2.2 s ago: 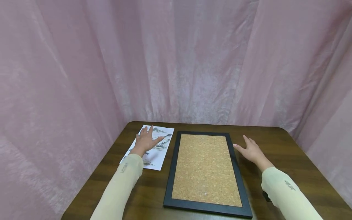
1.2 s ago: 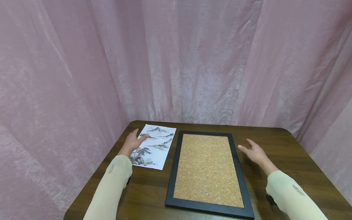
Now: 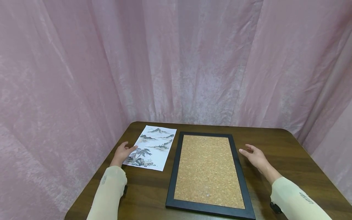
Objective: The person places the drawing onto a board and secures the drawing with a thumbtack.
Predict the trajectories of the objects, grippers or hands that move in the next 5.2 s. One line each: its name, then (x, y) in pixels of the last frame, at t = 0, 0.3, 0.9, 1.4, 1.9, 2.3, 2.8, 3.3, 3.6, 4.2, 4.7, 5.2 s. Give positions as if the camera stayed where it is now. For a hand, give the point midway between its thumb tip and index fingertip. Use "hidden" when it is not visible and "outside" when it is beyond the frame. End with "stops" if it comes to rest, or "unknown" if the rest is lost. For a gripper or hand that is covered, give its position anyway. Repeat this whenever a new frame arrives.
left hand: (130, 144) (130, 146) (129, 150) (130, 151) stops
right hand: (240, 147) (241, 148) (241, 148) (243, 148) (252, 147) (261, 149) (268, 154) (265, 157) stops

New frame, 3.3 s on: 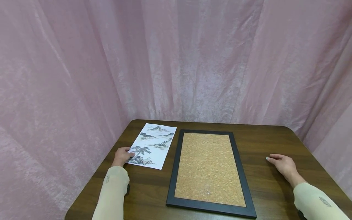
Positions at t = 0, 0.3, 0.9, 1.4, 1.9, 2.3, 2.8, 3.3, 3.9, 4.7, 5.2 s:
ink landscape drawing on white paper: (153, 145) (153, 145) (153, 145) (153, 144) (152, 143) (152, 142) (153, 145) (152, 146) (151, 132) (158, 130) (158, 131)
small green thumbtack: (267, 158) (267, 159) (266, 159) (266, 159) (266, 158) (266, 158) (266, 158) (267, 158) (266, 158) (246, 158) (232, 148)
left hand: (130, 152) (131, 152) (131, 152) (132, 152) (131, 151) (131, 152) (129, 149) (128, 149) (129, 143) (137, 140) (137, 140)
right hand: (266, 155) (265, 156) (264, 157) (264, 157) (264, 156) (264, 157) (264, 156) (264, 157) (264, 157) (245, 156) (232, 147)

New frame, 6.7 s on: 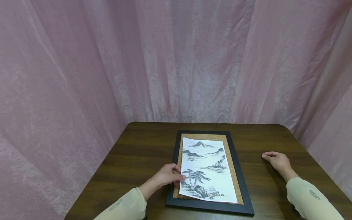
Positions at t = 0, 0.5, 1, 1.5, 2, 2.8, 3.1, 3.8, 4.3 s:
small green thumbtack: (262, 156) (262, 156) (262, 156) (262, 155) (260, 152) (250, 143) (245, 141) (231, 137) (221, 135)
left hand: (181, 175) (184, 165) (185, 169) (185, 169) unknown
right hand: (260, 155) (260, 154) (260, 154) (260, 154) (259, 150) (247, 142) (243, 140) (230, 135) (219, 134)

